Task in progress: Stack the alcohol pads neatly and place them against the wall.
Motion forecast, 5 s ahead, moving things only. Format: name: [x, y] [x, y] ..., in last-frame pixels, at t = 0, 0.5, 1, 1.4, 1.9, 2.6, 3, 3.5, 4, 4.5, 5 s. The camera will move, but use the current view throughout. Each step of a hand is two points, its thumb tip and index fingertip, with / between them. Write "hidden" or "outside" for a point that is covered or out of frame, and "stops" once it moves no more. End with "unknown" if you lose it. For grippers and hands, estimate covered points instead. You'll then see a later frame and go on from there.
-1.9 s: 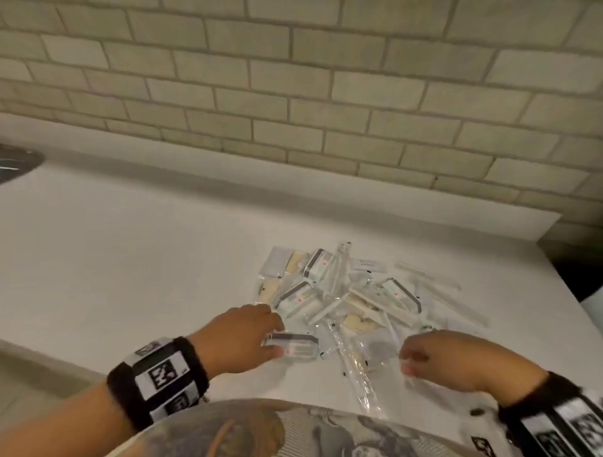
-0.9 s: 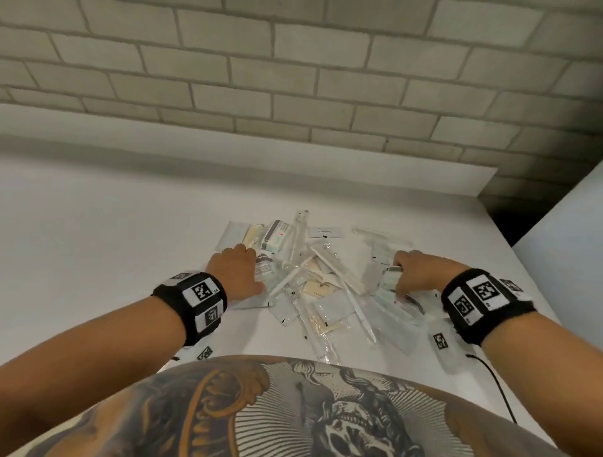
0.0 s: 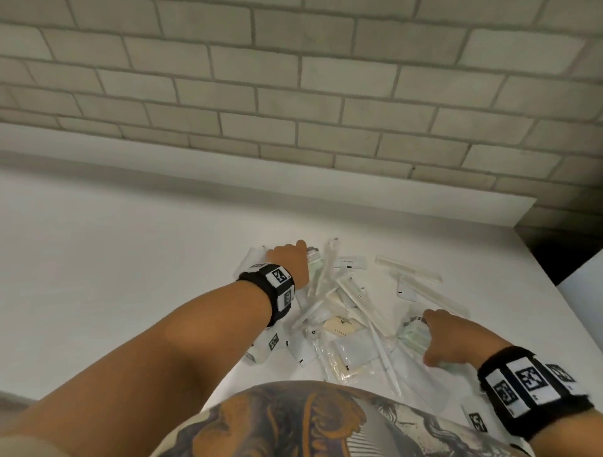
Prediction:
teal and white wipe pack: [313, 258] [219, 261] [195, 280] [188, 265] [185, 279] [189, 287] [190, 291] [195, 295] [198, 295] [192, 295] [192, 295]
teal and white wipe pack: [415, 333] [345, 268] [221, 301] [207, 288] [215, 288] [243, 278] [190, 278] [192, 281] [194, 283] [190, 289] [189, 288]
teal and white wipe pack: hidden hidden hidden [113, 285] [113, 285] [113, 285] [113, 285] [162, 286] [195, 267] [146, 269] [155, 271]
teal and white wipe pack: hidden hidden hidden [180, 259] [154, 243] [154, 243] [154, 243] [154, 243] [154, 243] [154, 243] [185, 258]
left hand: [300, 275]/[297, 253] [212, 278]/[206, 252] [187, 302]/[191, 268] [188, 252]/[168, 274] [186, 264]/[197, 267] [173, 302]/[195, 277] [181, 302]/[203, 248] [180, 300]/[182, 277] [182, 301]/[193, 274] [182, 292]/[190, 269] [185, 292]/[184, 273]
right hand: [426, 360]/[420, 327] [351, 290]/[356, 266] [236, 306]/[227, 289] [234, 301]/[241, 248] [203, 309]/[224, 294] [237, 291]/[251, 273] [197, 284]/[200, 263] [228, 301]/[234, 299] [248, 289]/[256, 272] [232, 252]/[250, 232] [257, 260]/[273, 263]

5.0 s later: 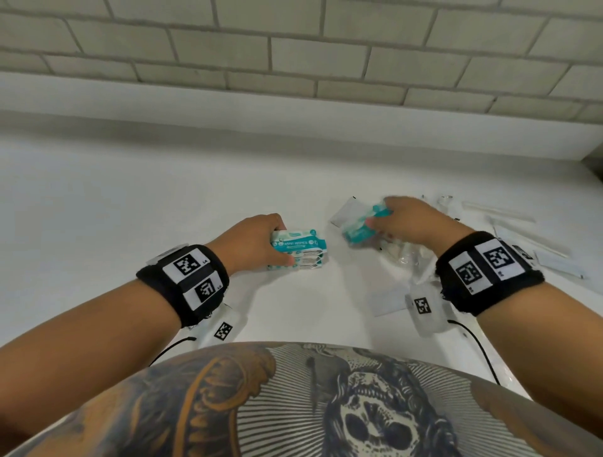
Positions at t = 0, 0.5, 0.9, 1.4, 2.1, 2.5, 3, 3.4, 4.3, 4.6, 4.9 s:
teal and white wipe pack: [300, 264] [301, 263] [305, 264] [298, 264] [296, 265] [296, 265] [296, 265] [296, 265] [297, 223] stops
teal and white wipe pack: [301, 257] [303, 256] [303, 257] [302, 258] [298, 259] [298, 259] [298, 259] [298, 259] [297, 231] stops
teal and white wipe pack: [366, 226] [348, 267] [314, 213] [296, 234] [303, 236] [299, 236] [298, 240] [298, 240] [300, 251] stops
teal and white wipe pack: [390, 217] [390, 217] [382, 220] [376, 224] [353, 248] [351, 244] [319, 189] [297, 227] [302, 266] stops
left hand: [294, 261]/[284, 241] [294, 261]/[285, 240] [297, 268]/[289, 210] [294, 256]/[289, 234] [299, 256]/[295, 232] [294, 257]/[283, 216] [270, 196]/[271, 220] [268, 204]/[275, 237] [290, 289]/[267, 220] [300, 292]/[280, 224] [301, 282]/[277, 225]
right hand: [368, 218]/[380, 221] [360, 281]/[345, 250] [321, 226]/[313, 198] [375, 247]/[381, 218] [347, 234]/[356, 237] [342, 217]/[347, 193] [324, 209]/[321, 186] [312, 197]/[320, 199] [316, 289]/[334, 215] [305, 284]/[324, 223] [304, 282]/[323, 225]

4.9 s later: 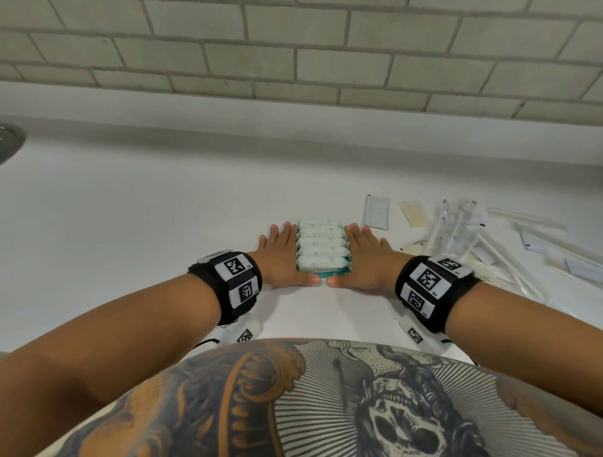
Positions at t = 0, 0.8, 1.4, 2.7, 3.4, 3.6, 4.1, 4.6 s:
teal and white wipe pack: [320, 224] [318, 224] [323, 246] [313, 165] [312, 143] stops
teal and white wipe pack: [321, 233] [319, 234] [323, 240] [314, 161] [313, 140] stops
teal and white wipe pack: [322, 242] [321, 243] [324, 234] [315, 155] [314, 133] stops
teal and white wipe pack: [322, 253] [322, 253] [324, 228] [315, 150] [315, 127] stops
teal and white wipe pack: [323, 266] [323, 266] [325, 216] [316, 142] [316, 117] stops
left hand: [321, 282]/[299, 227] [320, 285]/[295, 200] [324, 214]/[306, 215] [301, 131]/[307, 154] [293, 115]/[303, 136] [296, 146]/[299, 143] [299, 144]/[297, 146] [304, 141]/[300, 139]
right hand: [324, 282]/[344, 227] [334, 288]/[330, 209] [331, 225]/[344, 206] [325, 134]/[319, 156] [338, 119]/[328, 136] [332, 150]/[329, 149] [317, 142]/[323, 143] [318, 141]/[322, 139]

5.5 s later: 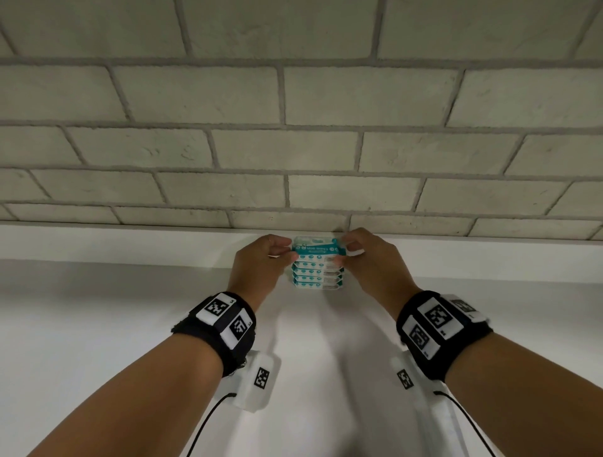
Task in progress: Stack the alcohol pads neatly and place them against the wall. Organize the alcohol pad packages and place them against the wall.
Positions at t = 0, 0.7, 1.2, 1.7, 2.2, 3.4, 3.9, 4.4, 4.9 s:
white alcohol pad sachets: hidden [452, 437] outside outside outside outside outside outside outside
long clear-wrapped swab: hidden hidden outside [572, 440] stops
left hand: [293, 253]/[291, 244] [346, 311]/[339, 298] outside outside outside outside outside outside outside
right hand: [338, 254]/[340, 241] [450, 368]/[442, 349] outside outside outside outside outside outside outside

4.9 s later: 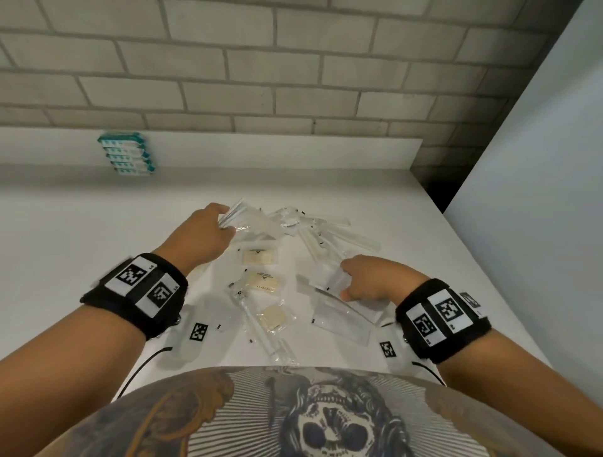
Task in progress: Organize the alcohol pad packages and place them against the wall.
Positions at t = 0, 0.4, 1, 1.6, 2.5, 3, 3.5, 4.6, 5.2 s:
white alcohol pad sachets: [241, 218] [229, 274] [157, 267] [181, 228] [151, 226] [146, 221] [163, 222] [98, 183] [154, 220]
white printed alcohol pad sachets: [334, 279] [320, 311] [248, 295] [211, 255] [181, 241] [184, 262] [201, 218] [197, 209] [194, 172]
left hand: [234, 224]/[227, 208] [234, 286]/[221, 269] [163, 263]/[167, 279] [192, 222]/[212, 225] [176, 249]/[184, 224] [171, 235]/[183, 229] [191, 253]/[198, 246] [132, 183]/[144, 176] [178, 215]/[192, 210]
right hand: [340, 293]/[340, 269] [342, 333]/[331, 295] [264, 300]/[275, 308] [200, 228]/[213, 243] [188, 217]/[176, 199] [194, 269]/[199, 256] [184, 235]/[196, 212] [183, 197]/[190, 196] [172, 180]/[191, 157]

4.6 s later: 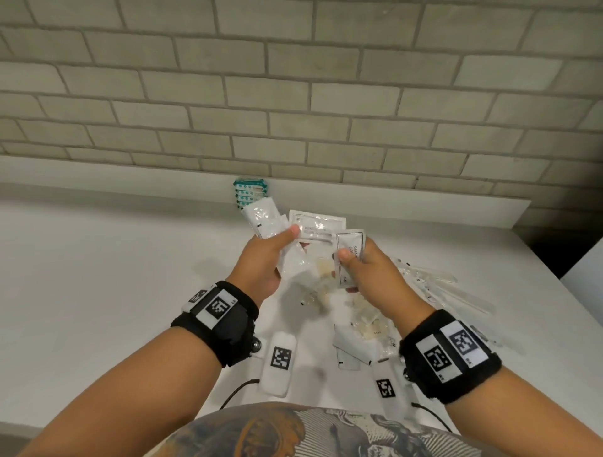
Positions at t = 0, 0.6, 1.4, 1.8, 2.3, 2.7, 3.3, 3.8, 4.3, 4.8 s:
white alcohol pad sachets: [271, 226] [314, 262] [288, 244] [275, 227] [293, 231] [300, 229] [285, 234] [280, 220] [289, 250] [239, 215]
white printed alcohol pad sachets: [349, 256] [354, 225] [335, 245] [369, 243] [362, 241] [334, 263] [349, 246] [347, 253] [350, 245] [306, 233]
left hand: [298, 229]/[303, 223] [335, 260]/[345, 257] [294, 224]/[313, 250] [305, 250]/[294, 238] [324, 259]/[315, 242] [321, 257]/[324, 252] [297, 227]/[312, 242] [307, 243]/[307, 235] [281, 244]/[278, 241] [229, 215]/[227, 217]
right hand: [340, 245]/[339, 243] [334, 230]/[351, 213] [328, 256]/[334, 249] [355, 245]/[357, 235] [341, 241]/[344, 227] [320, 278]/[323, 259] [334, 258]/[330, 245] [326, 251]/[324, 241] [334, 248]/[336, 232] [289, 223]/[287, 216]

